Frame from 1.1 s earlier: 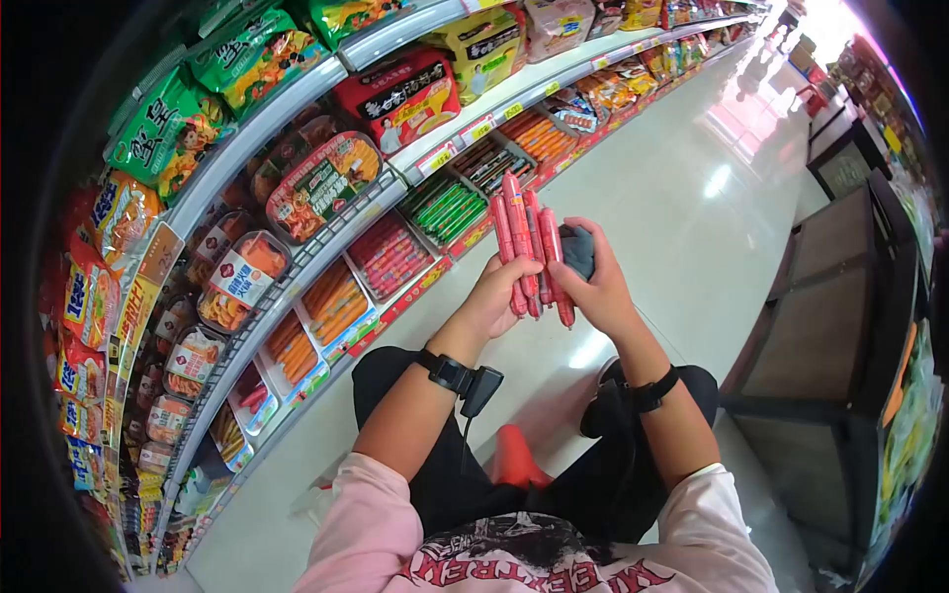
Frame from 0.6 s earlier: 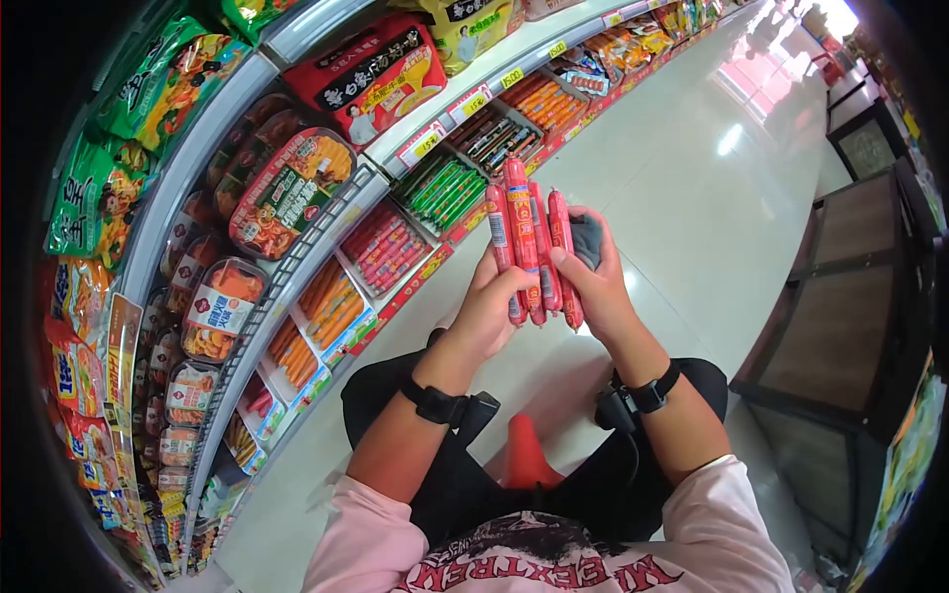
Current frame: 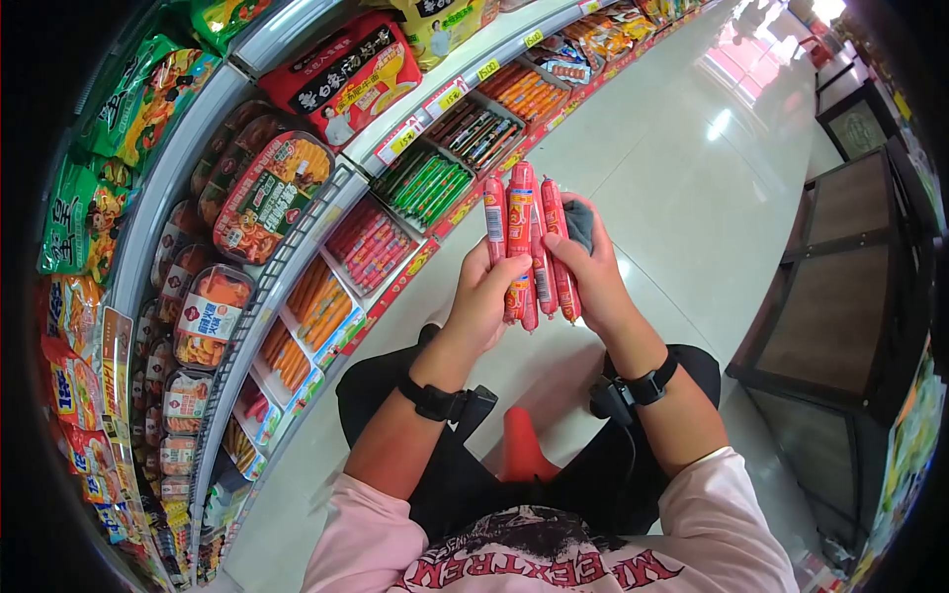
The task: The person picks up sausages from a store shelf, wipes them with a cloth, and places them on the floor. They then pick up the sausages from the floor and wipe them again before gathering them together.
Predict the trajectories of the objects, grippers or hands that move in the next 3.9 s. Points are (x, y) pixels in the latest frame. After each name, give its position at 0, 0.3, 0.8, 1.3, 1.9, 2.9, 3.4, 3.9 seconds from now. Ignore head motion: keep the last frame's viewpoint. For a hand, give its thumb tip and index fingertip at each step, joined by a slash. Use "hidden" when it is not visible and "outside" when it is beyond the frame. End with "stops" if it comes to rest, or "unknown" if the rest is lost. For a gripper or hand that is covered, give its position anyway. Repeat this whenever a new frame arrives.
bunch of red sausages: (529, 248) (532, 253) (537, 261) (527, 253) (508, 260) (534, 272) (553, 318) (561, 312)
dark gray cloth: (578, 227) (582, 246) (573, 236) (579, 230) (557, 220) (574, 210) (541, 245) (526, 234)
left hand: (524, 250)/(531, 231) (526, 246)/(538, 238) (549, 252)/(551, 236) (531, 234)/(539, 231) (512, 238)/(515, 238) (548, 259)/(549, 254) (567, 268)/(571, 261) (567, 275)/(566, 261)
right hand: (549, 234)/(555, 200) (540, 257)/(552, 210) (576, 278)/(583, 195) (586, 244)/(597, 204) (586, 215)/(573, 220) (627, 211)/(587, 206) (550, 292)/(530, 273) (532, 256)/(534, 235)

